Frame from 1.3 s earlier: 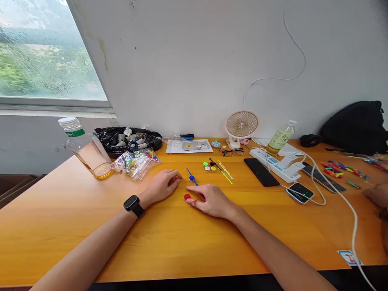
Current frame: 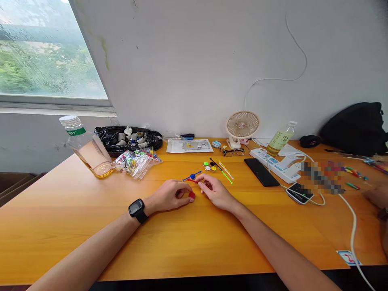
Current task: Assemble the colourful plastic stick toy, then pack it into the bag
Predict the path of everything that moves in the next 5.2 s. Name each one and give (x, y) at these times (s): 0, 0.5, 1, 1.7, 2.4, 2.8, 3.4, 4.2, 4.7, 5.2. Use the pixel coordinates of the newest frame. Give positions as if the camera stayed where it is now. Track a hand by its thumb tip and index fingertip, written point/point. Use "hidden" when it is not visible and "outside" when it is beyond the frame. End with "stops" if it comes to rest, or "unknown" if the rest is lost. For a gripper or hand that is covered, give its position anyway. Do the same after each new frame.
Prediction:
red plastic disc: (192, 195) (189, 188) (190, 184) (190, 186) (190, 181) (190, 182) (181, 171) (173, 164) stops
red plastic stick: (194, 181) (194, 179) (191, 184) (188, 186) (191, 185) (191, 183) (183, 171) (174, 163) stops
left hand: (194, 199)/(193, 196) (194, 193)/(192, 190) (195, 189)/(195, 184) (194, 187)/(196, 181) (191, 183)/(190, 180) (191, 183)/(190, 180) (183, 171)/(181, 170) (173, 163)/(173, 164) stops
right hand: (197, 183)/(194, 184) (199, 180)/(195, 180) (196, 185)/(192, 185) (198, 186)/(194, 188) (202, 185)/(198, 183) (209, 180)/(214, 196) (205, 181)/(211, 198) (195, 192)/(197, 197) (194, 195)/(192, 193) (190, 196)/(184, 186)

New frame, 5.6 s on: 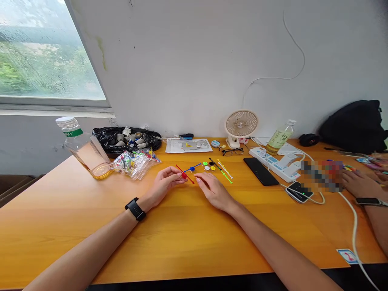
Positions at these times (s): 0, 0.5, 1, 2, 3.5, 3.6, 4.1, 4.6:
red plastic disc: (184, 175) (200, 204) (199, 199) (194, 194) (193, 193) (193, 193) (182, 177) (183, 174)
red plastic stick: (185, 175) (202, 205) (196, 198) (194, 191) (193, 192) (193, 192) (185, 175) (185, 166)
white plastic disc: (207, 167) (207, 167) (207, 167) (207, 167) (207, 167) (207, 167) (207, 167) (202, 175)
left hand: (183, 174)/(180, 174) (193, 192)/(195, 185) (195, 199)/(196, 192) (194, 194)/(195, 195) (195, 195)/(195, 193) (195, 195)/(196, 193) (184, 181)/(186, 180) (185, 183)/(188, 169)
right hand: (197, 180)/(192, 178) (192, 189)/(192, 188) (199, 207)/(201, 202) (194, 194)/(195, 194) (202, 180)/(203, 185) (206, 177)/(207, 180) (212, 174)/(208, 167) (207, 177)/(205, 172)

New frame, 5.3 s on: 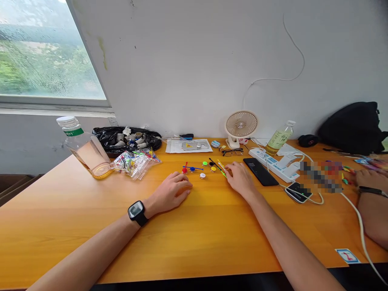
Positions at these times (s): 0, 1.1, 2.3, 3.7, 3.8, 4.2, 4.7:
white plastic disc: (202, 175) (202, 175) (197, 186) (194, 194) stops
white plastic stick: (222, 168) (201, 175) (197, 182) (197, 192) stops
left hand: (189, 190)/(193, 189) (193, 194)/(189, 197) (192, 186)/(197, 178) (189, 197)/(194, 197) stops
right hand: (227, 170)/(225, 169) (204, 180)/(200, 174) (201, 180)/(197, 182) (197, 192)/(198, 194) stops

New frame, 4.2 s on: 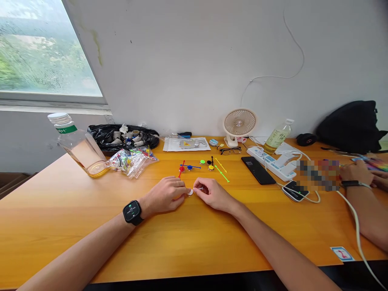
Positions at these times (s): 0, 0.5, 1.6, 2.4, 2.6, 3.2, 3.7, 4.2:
yellow plastic stick: (221, 165) (221, 165) (221, 165) hidden hidden (222, 165) (226, 161) (223, 156)
left hand: (187, 195)/(190, 196) (185, 194)/(191, 195) (179, 181)/(185, 173) (171, 173)/(177, 166) (171, 174)/(176, 168) stops
right hand: (194, 190)/(195, 192) (193, 189)/(195, 192) (209, 165)/(207, 177) (220, 172)/(211, 164) (217, 170)/(214, 170) (228, 170)/(225, 166) (232, 170)/(228, 168) (228, 163)/(224, 165)

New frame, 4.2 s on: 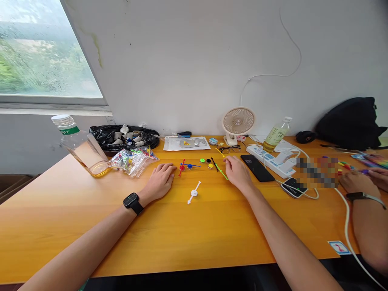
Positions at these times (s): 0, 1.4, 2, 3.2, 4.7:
white plastic disc: (194, 193) (190, 178) (190, 176) stops
white plastic stick: (194, 192) (190, 176) (193, 176) (189, 173) (189, 173)
yellow plastic disc: (210, 166) (207, 173) (205, 173) (200, 184) (190, 189)
yellow plastic stick: (222, 154) (213, 171) (212, 170) (207, 180) (192, 184)
left hand: (173, 174)/(178, 169) (189, 189)/(196, 179) (190, 192)/(198, 180) (188, 188)/(194, 174) (192, 193)/(196, 184)
right hand: (228, 161)/(224, 163) (221, 167)/(222, 175) (219, 168)/(220, 175) (215, 176)/(217, 184) (197, 185)/(191, 189)

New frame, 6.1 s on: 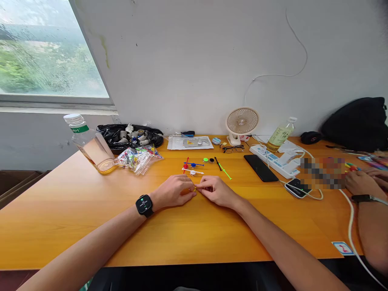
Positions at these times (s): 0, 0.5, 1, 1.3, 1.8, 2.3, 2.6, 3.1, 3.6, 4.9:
left hand: (196, 193)/(194, 195) (197, 195)/(196, 187) (182, 171)/(184, 170) (170, 168)/(168, 173) (171, 171)/(167, 176) stops
right hand: (198, 189)/(194, 193) (200, 181)/(199, 178) (215, 162)/(213, 170) (223, 163)/(222, 163) (218, 168)/(216, 167) (218, 168)/(219, 170) (218, 168)/(219, 170) (219, 170)/(216, 172) (221, 165)/(217, 162) (223, 160)/(229, 163)

